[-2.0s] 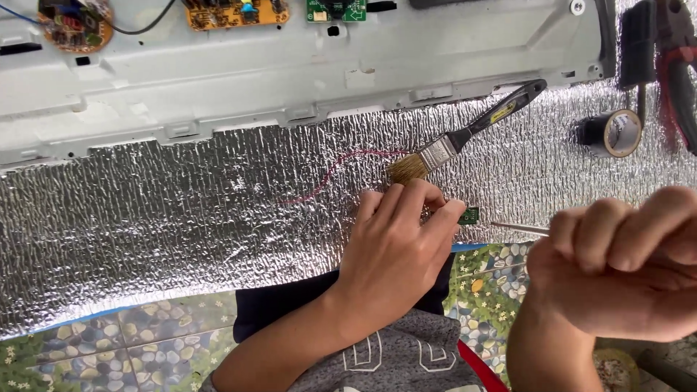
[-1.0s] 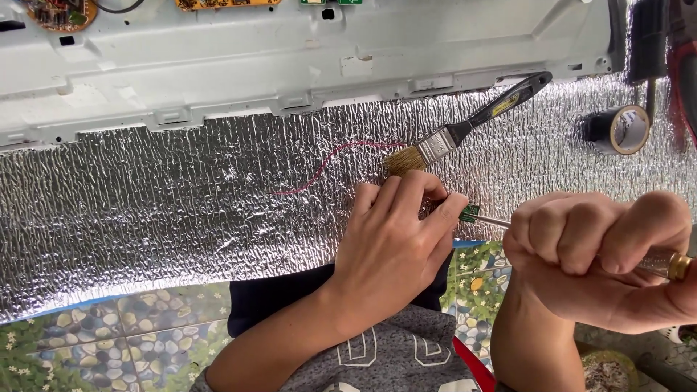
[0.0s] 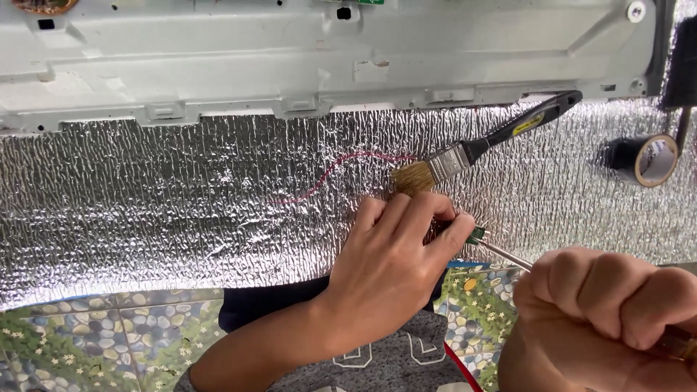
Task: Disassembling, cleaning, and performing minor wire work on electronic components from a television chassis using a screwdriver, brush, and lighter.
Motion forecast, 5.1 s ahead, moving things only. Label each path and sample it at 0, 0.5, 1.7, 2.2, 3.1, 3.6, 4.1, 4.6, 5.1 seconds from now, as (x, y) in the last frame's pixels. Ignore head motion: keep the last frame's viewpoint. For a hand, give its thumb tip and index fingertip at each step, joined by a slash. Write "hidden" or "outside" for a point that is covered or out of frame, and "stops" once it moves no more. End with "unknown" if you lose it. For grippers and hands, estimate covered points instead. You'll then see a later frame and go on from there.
small green circuit board: (462, 231) (455, 236) (464, 246) (468, 243) (469, 233) (465, 234) (442, 231) (462, 235) (461, 237)
clear screwdriver with brass cap: (599, 305) (552, 219) (627, 330) (614, 305) (592, 287) (591, 268) (466, 214) (566, 302) (566, 313)
left hand: (435, 230)/(462, 208) (438, 244)/(463, 221) (435, 245)/(457, 223) (437, 243)/(457, 224) (443, 244)/(463, 214) (439, 243)/(460, 215) (434, 243)/(444, 232) (432, 242)/(452, 218) (436, 237)/(449, 217)
right hand: (675, 370)/(635, 335) (609, 168)/(568, 209) outside outside/(668, 346) outside/(650, 314) (690, 280)/(645, 295) (504, 214)/(500, 233) outside/(598, 317) outside/(644, 318)

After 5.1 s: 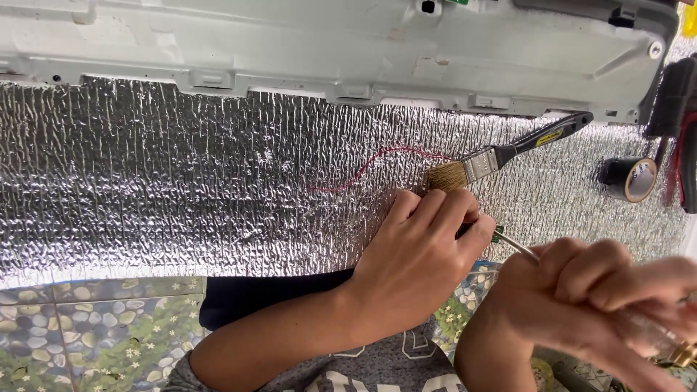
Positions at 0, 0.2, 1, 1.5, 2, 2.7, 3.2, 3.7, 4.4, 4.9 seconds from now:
clear screwdriver with brass cap: (599, 299) (605, 266) (543, 274) (540, 277) (538, 272) (550, 277) (544, 273) (532, 277) (539, 269) (536, 266)
left hand: (458, 231)/(474, 213) (461, 230)/(475, 213) (470, 232)/(482, 213) (462, 233)/(482, 216) (465, 234)/(481, 217) (466, 236)/(482, 219) (463, 244)/(472, 235) (462, 240)/(472, 228) (472, 234)/(491, 217) (482, 234)/(491, 218)
right hand: outside/(668, 303) (696, 314)/(632, 282) (503, 238)/(513, 225) (510, 247)/(512, 227) (517, 255)/(512, 224) (515, 242)/(517, 224) (510, 246)/(515, 230) (519, 267)/(508, 231) (521, 250)/(511, 227) (524, 241)/(520, 219)

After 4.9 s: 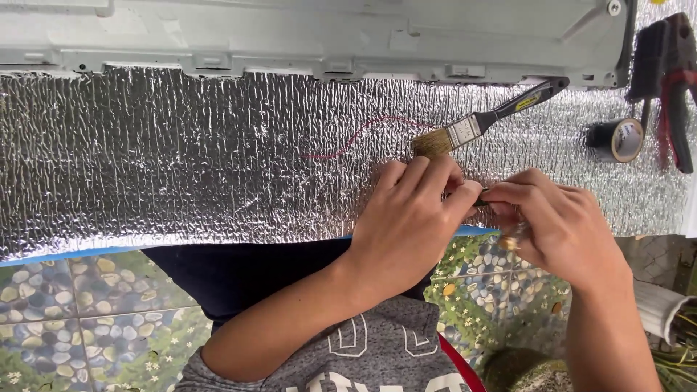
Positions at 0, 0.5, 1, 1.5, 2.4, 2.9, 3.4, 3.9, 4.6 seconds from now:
small green circuit board: (470, 198) (468, 198) (469, 196) (469, 196) (476, 202) (482, 197) (480, 201) (491, 184) (476, 175)
clear screwdriver with brass cap: (521, 233) (521, 233) (521, 225) (521, 224) outside outside (657, 79) (568, 118) (557, 167)
left hand: (459, 199)/(466, 183) (451, 197)/(467, 177) (461, 200)/(466, 179) (463, 198)/(463, 183) (470, 209)/(474, 188) (485, 209)/(480, 183) (468, 206)/(480, 185) (473, 196)/(473, 173) (464, 186)/(471, 156)
right hand: (508, 211)/(500, 189) (514, 217)/(498, 192) (514, 206)/(501, 191) (516, 208)/(495, 192) outside outside outside (580, 128)/(600, 98) (497, 196)/(506, 175)

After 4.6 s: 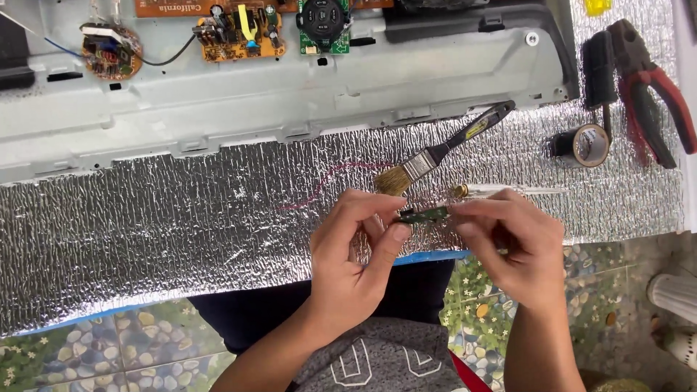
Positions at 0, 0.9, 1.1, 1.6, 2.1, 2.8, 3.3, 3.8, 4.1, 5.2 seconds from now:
small green circuit board: (424, 215) (423, 230) (404, 242) (423, 271) (373, 297) (370, 310) (374, 320) (371, 341) (370, 343) (371, 352)
left hand: (405, 230)/(401, 205) (410, 243)/(407, 221) (405, 251)/(400, 243) (407, 291)/(393, 277) (365, 313)/(341, 297) (362, 336)/(346, 315) (357, 338)/(332, 329) (344, 361)/(326, 350) (351, 365)/(325, 350) (349, 374)/(328, 359)
right hand: (458, 228)/(459, 208) outside/(663, 132) (523, 223)/(491, 210) (457, 279)/(449, 256) (400, 302)/(398, 279) (393, 303)/(387, 285) (389, 326)/(388, 295) (391, 345)/(398, 328) (388, 345)/(397, 326) (391, 352)/(402, 352)

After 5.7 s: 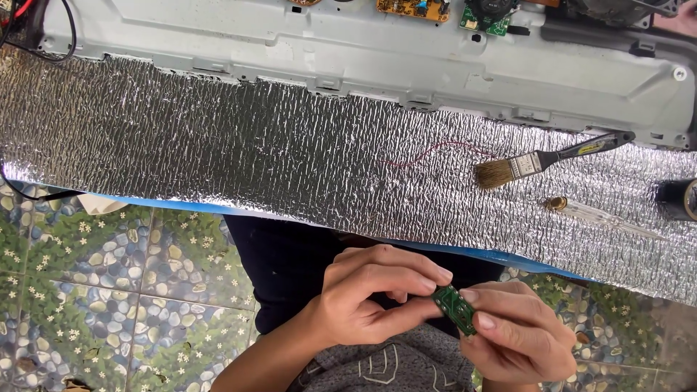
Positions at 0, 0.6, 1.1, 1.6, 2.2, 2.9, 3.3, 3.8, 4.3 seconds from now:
small green circuit board: (455, 309) (459, 291) (459, 279) (457, 283) (451, 272) (450, 281) (449, 299) (447, 290) (445, 294)
left hand: (440, 312)/(424, 284) (442, 303)/(437, 285) (438, 288)/(435, 275) (445, 286)/(448, 271) (438, 265)/(437, 261) (434, 272)/(431, 273) (438, 295)/(433, 299) (433, 289)/(437, 285) (427, 283)/(427, 293)
right hand: (461, 325)/(481, 318) (469, 295)/(475, 278) (470, 283)/(492, 254) (466, 284)/(468, 264) (450, 277)/(459, 262) (454, 282)/(459, 274) (453, 292)/(452, 287) (447, 293)/(450, 283) (444, 299)/(447, 290)

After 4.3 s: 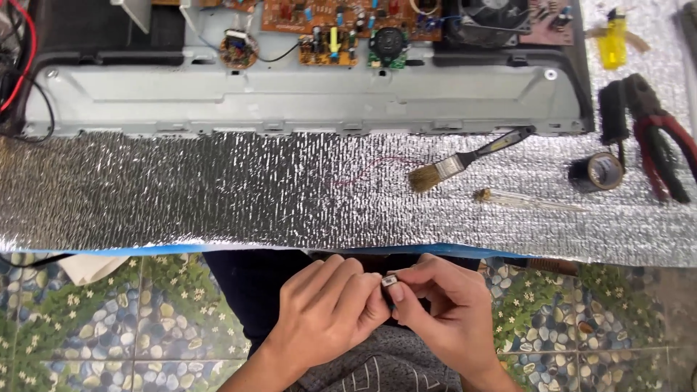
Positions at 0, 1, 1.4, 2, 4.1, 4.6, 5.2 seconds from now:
small green circuit board: (389, 286) (426, 281) (381, 327) (358, 320) (354, 203) (352, 197) (349, 188)
left hand: (371, 278)/(369, 286) outside/(274, 325) (364, 339)/(361, 320) (336, 331)/(328, 325) outside (6, 30)/(2, 22) outside
right hand: (392, 293)/(394, 285) (431, 277)/(428, 264) (395, 317)/(393, 302) (372, 317)/(370, 300) (359, 200)/(365, 195) unknown

